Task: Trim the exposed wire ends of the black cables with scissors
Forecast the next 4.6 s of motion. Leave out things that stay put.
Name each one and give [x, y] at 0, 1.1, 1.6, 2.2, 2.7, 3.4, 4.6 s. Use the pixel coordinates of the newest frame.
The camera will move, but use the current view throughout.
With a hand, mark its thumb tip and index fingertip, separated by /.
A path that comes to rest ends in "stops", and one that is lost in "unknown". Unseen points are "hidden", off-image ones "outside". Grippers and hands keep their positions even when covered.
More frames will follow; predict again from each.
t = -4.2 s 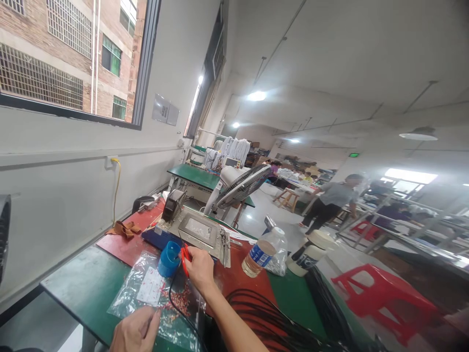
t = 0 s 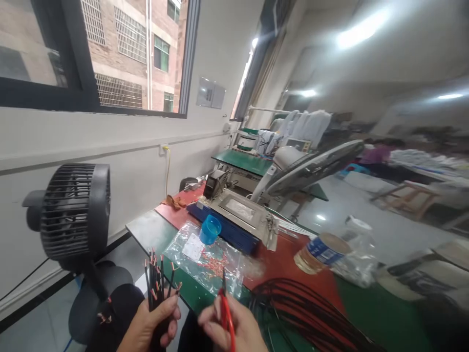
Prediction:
red-handled scissors: [226, 308] [226, 271] [219, 284] [214, 289] [224, 273] [220, 277] [217, 284]
bundle of black cables: [158, 298] [189, 277] [180, 270] [180, 267] [185, 270] [191, 275] [191, 279]
left hand: [179, 291]/[179, 303] [207, 280]/[202, 304] [196, 269]/[194, 278] [199, 264]/[195, 270] [200, 272]/[199, 274] [206, 280]/[204, 301] [207, 286]/[205, 295]
right hand: [202, 329]/[211, 326] [210, 282]/[219, 276] [209, 303]/[224, 288] [207, 291]/[225, 299] [213, 270]/[218, 288] [213, 279]/[211, 293] [212, 274]/[210, 298]

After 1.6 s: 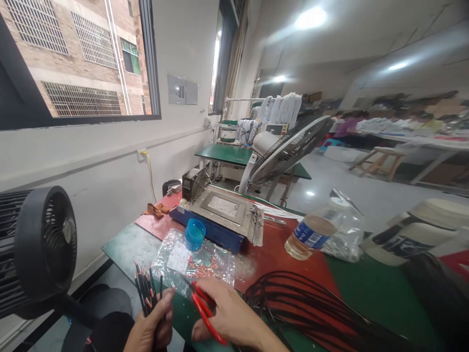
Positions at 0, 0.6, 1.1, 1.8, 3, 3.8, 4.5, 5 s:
red-handled scissors: [201, 304] [196, 311] [205, 289] [199, 297] [197, 305] [198, 302] [199, 298] [202, 303]
bundle of black cables: [149, 301] [153, 295] [159, 297] [165, 303] [165, 307] [164, 308] [161, 307] [159, 307]
left hand: [172, 292]/[173, 302] [176, 285]/[176, 290] [178, 294]/[181, 294] [185, 304]/[186, 328] [185, 311]/[188, 319] [183, 310]/[182, 309] [179, 311]/[179, 306] [179, 306]/[178, 303]
right hand: [189, 332]/[207, 308] [188, 316]/[209, 321] [192, 289]/[201, 308] [189, 303]/[193, 317] [189, 296]/[191, 324] [186, 303]/[192, 326] [183, 308]/[191, 315] [182, 312]/[190, 317]

